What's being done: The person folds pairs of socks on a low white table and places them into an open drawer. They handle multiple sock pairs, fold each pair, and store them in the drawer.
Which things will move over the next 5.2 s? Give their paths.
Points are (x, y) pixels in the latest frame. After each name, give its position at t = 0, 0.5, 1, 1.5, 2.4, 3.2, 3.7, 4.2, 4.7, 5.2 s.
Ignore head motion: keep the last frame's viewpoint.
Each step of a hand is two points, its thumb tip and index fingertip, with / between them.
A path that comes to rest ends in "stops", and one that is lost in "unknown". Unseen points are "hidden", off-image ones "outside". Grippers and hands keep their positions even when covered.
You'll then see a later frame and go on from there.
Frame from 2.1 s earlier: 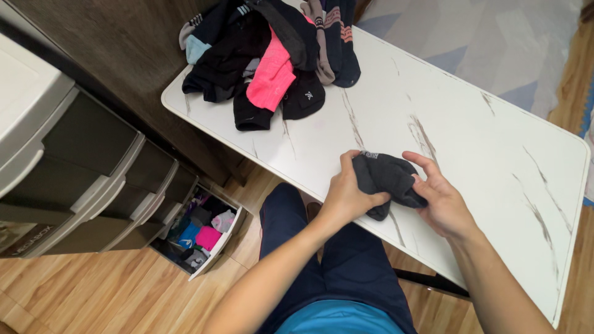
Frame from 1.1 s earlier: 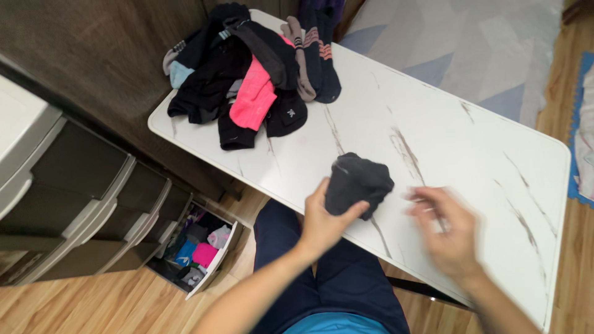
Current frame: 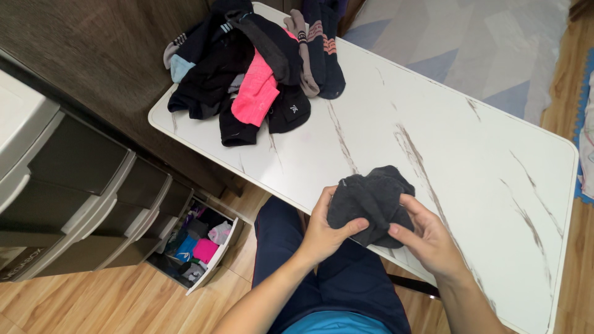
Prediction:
dark gray pair of socks with white lettering: (373, 204) (395, 195) (400, 207) (390, 216) (378, 178) (386, 179) (378, 178) (376, 174) (375, 170) (373, 169)
left hand: (366, 223)/(353, 193) (347, 213)/(354, 189) (316, 184)/(365, 196) (326, 187)/(368, 187) (375, 213)/(367, 189) (375, 242)/(385, 210) (378, 248)/(371, 232) (368, 220)/(368, 213) (372, 237)/(378, 207) (373, 226)/(378, 210)
right hand: (395, 226)/(389, 196) (405, 198)/(397, 184) (450, 187)/(431, 183) (430, 167)/(421, 193) (398, 214)/(394, 204) (403, 213)/(408, 210) (388, 230)/(381, 220) (384, 234)/(373, 219) (386, 241)/(377, 220) (403, 136)/(408, 130)

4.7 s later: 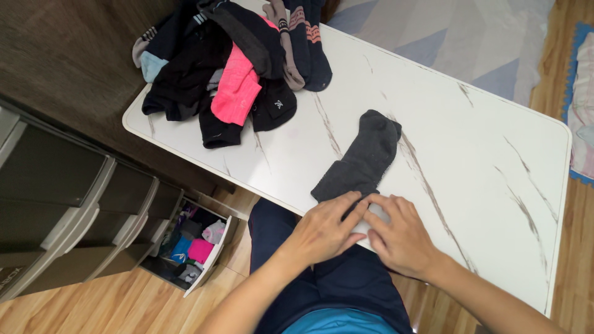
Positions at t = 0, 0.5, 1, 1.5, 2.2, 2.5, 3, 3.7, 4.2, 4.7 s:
dark gray pair of socks with white lettering: (362, 163) (361, 162) (343, 182) (341, 181) (347, 181) (348, 180) (353, 168) (352, 178) (355, 210) (355, 182)
left hand: (361, 232)/(366, 202) (362, 221)/(366, 205) (357, 221)/(360, 214) (327, 206)/(322, 193) (335, 196)/(322, 162) (339, 200)/(340, 179) (347, 194)/(339, 174) (334, 196)/(331, 177) (349, 219)/(352, 185) (363, 202)/(373, 191)
right hand: (376, 234)/(366, 215) (390, 126)/(395, 119) (353, 220)/(354, 189) (346, 236)/(332, 197) (345, 218)/(344, 201) (352, 212)/(348, 197) (380, 198)/(380, 190) (380, 203)/(380, 194) (362, 224)/(336, 168) (368, 192)/(376, 175)

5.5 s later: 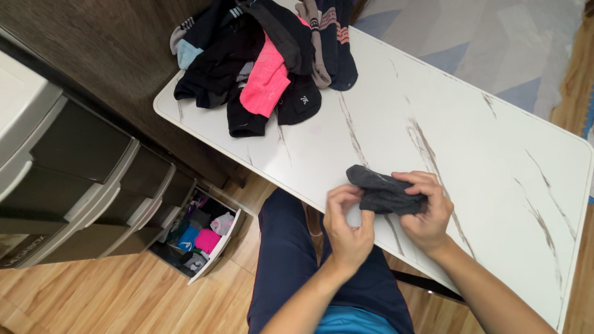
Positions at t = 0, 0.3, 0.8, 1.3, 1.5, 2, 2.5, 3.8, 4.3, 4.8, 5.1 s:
dark gray pair of socks with white lettering: (385, 191) (392, 193) (413, 191) (411, 203) (404, 205) (387, 224) (397, 240) (396, 210) (391, 217) (396, 236) (400, 242)
left hand: (369, 203)/(356, 196) (373, 207)/(376, 196) (402, 230)/(405, 226) (402, 234)/(391, 186) (391, 213)/(384, 185) (374, 220)/(363, 176) (377, 246)/(383, 231) (381, 208)/(371, 196) (392, 216)/(373, 204) (392, 241)/(376, 226) (394, 245)/(378, 229)
right hand: (404, 202)/(412, 190) (405, 198)/(417, 183) (429, 185)/(435, 170) (421, 208)/(431, 179) (416, 208)/(423, 191) (429, 227)/(422, 214) (393, 219)/(387, 197) (459, 222)/(444, 221) (417, 219)/(412, 206) (406, 255)/(405, 203) (406, 261)/(395, 204)

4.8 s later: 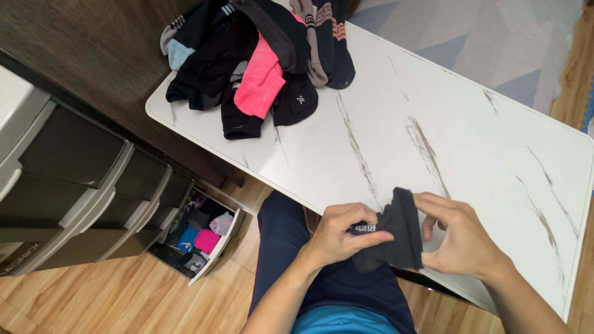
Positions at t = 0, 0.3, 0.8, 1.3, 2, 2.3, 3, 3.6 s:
dark gray pair of socks with white lettering: (392, 234) (396, 240) (398, 218) (401, 192) (455, 188) (421, 202) (432, 186) (390, 210)
left hand: (388, 239)/(372, 225) (389, 244)/(374, 228) (375, 222)/(378, 219) (410, 223)/(390, 202) (394, 228)/(377, 207) (425, 224)/(399, 182) (394, 204)/(393, 198) (370, 203)/(369, 209)
right hand: (403, 252)/(401, 200) (403, 259)/(390, 201) (396, 226)/(406, 189) (419, 206)/(415, 180) (466, 191)/(475, 190) (424, 201)/(442, 201) (449, 186)/(458, 171) (404, 201)/(390, 193)

